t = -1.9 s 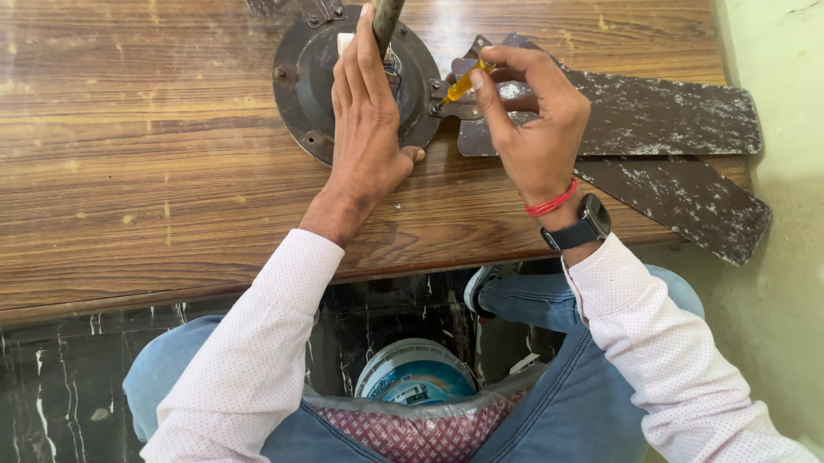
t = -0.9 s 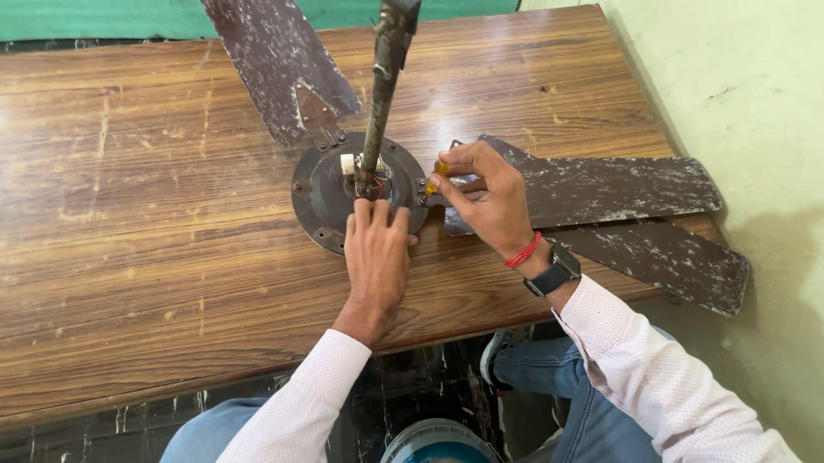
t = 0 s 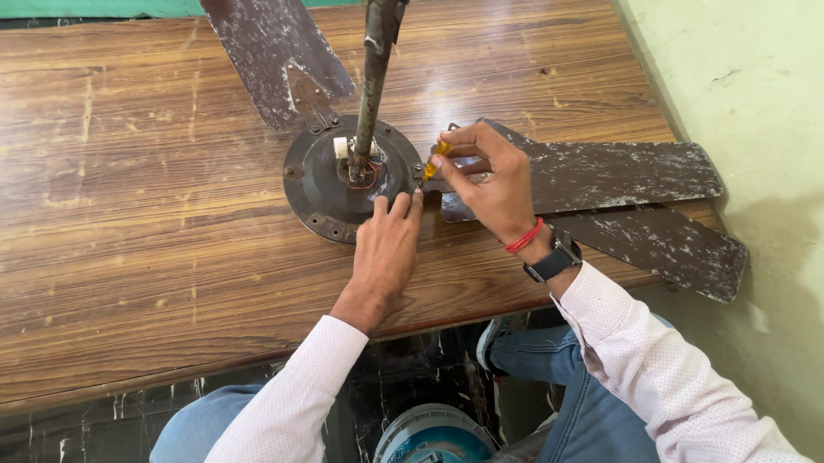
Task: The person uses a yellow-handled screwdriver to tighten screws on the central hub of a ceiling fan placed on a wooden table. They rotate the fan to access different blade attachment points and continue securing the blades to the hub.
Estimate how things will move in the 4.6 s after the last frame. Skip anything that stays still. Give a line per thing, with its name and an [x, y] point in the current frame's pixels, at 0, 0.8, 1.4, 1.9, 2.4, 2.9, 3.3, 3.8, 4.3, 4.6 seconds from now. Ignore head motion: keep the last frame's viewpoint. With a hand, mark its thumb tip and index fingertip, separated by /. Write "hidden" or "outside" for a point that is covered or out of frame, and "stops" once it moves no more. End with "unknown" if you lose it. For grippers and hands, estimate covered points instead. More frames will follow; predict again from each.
left hand: [398, 254]/[412, 192] [402, 238]/[414, 189] [403, 238]/[413, 189] [404, 240]/[417, 189] [406, 252]/[417, 189] [403, 243]/[417, 189] [404, 242]/[415, 189] [403, 235]/[414, 187] stops

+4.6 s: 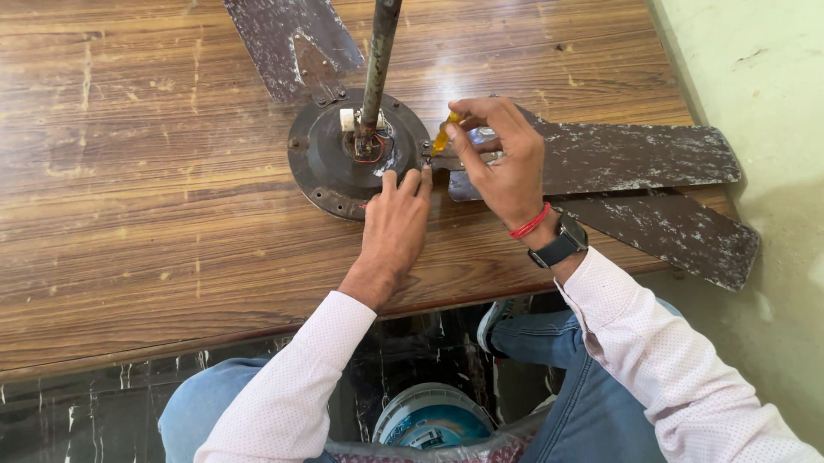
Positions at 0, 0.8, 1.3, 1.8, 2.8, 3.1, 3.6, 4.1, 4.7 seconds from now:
yellow-handled screwdriver: [444, 134] [444, 134] [444, 132] [443, 135] [450, 130] [450, 136] [452, 134] [452, 133] [462, 140]
right hand: [450, 127]/[451, 104] [451, 125]/[453, 103] [451, 125]/[452, 100] [451, 126]/[452, 103] [460, 128]/[458, 98] [451, 135]/[454, 107] [453, 135]/[456, 104] [461, 133]/[456, 108] [456, 144]/[436, 138]

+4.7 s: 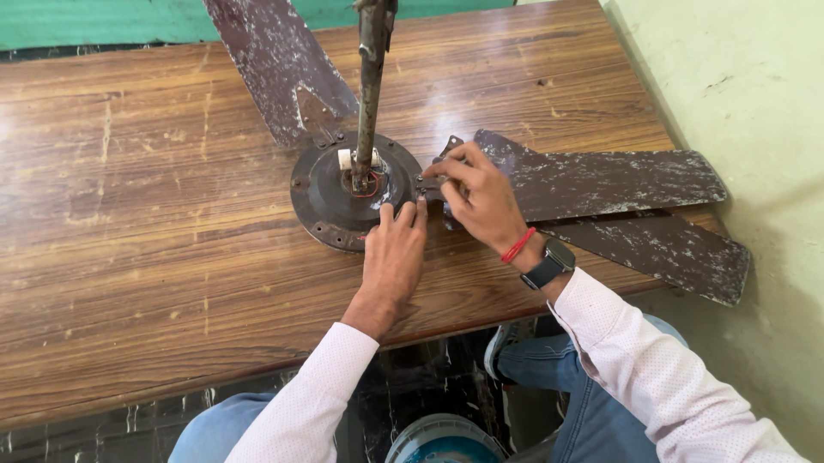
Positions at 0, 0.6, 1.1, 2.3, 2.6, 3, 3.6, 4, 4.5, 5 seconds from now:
yellow-handled screwdriver: [451, 175] [460, 180] [446, 223] [445, 240] [445, 245] [465, 196] [460, 212] [470, 193] [446, 172] [438, 173]
small metal screw: [421, 190] [424, 180] hidden [406, 276] [405, 276] [405, 276] [405, 276] [405, 276] hidden hidden
left hand: [408, 242]/[417, 196] [408, 251]/[415, 197] [412, 227]/[412, 209] [411, 224]/[415, 207] [415, 224]/[412, 208] [418, 229]/[412, 212] [376, 243]/[381, 230] [395, 240]/[390, 214] [397, 237]/[412, 216] [400, 241]/[412, 221]
right hand: [446, 179]/[428, 174] [432, 179]/[429, 170] [423, 251]/[422, 242] [416, 280]/[415, 264] [421, 272]/[416, 264] [436, 215]/[438, 195] [446, 245]/[445, 227] [472, 174]/[445, 156] [441, 165]/[448, 138] [436, 172]/[438, 137]

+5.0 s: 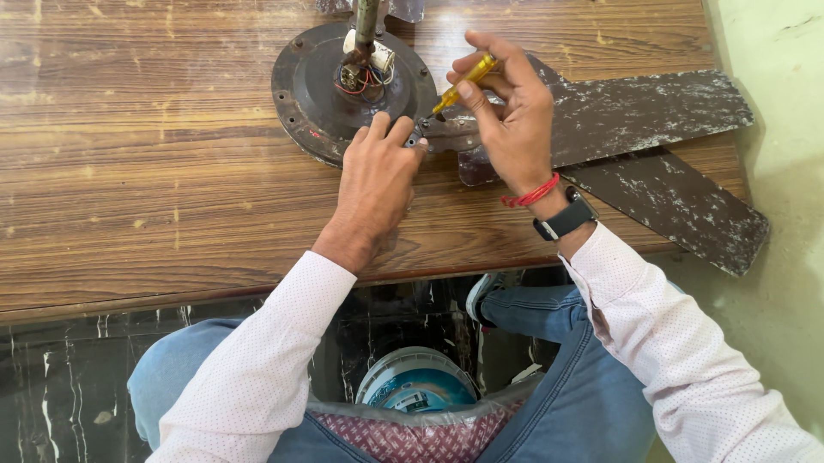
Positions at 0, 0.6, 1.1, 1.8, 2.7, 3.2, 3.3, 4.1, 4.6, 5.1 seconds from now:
yellow-handled screwdriver: [462, 86] [456, 90] [447, 96] [442, 95] [442, 91] stops
left hand: [403, 169]/[419, 147] [412, 167]/[421, 150] [424, 160]/[418, 153] [423, 154]/[418, 148] [421, 153]/[418, 150] [422, 153]/[417, 150] [421, 152]/[417, 149] [415, 155]/[418, 151] stops
right hand: [460, 85]/[469, 36] [451, 91]/[459, 37] [445, 93]/[448, 52] [442, 89]/[435, 55] [439, 88]/[451, 57] [447, 82]/[456, 48] [443, 87]/[457, 48] [443, 82]/[453, 47] [451, 78]/[457, 45] [452, 79]/[459, 46]

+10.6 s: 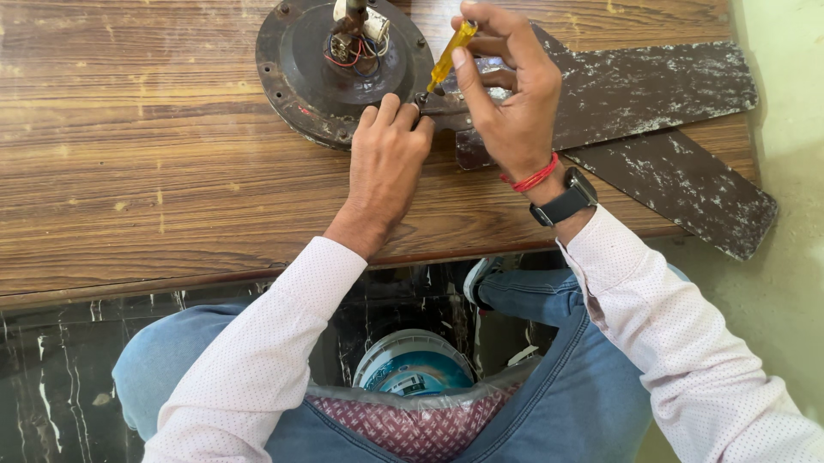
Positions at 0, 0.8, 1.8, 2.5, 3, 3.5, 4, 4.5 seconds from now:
left hand: [414, 136]/[417, 132] [415, 136]/[417, 133] [415, 136]/[418, 129] [416, 134]/[419, 109] [415, 133]/[420, 109] [417, 134]/[419, 117] [414, 134]/[415, 125] [418, 137]/[418, 126]

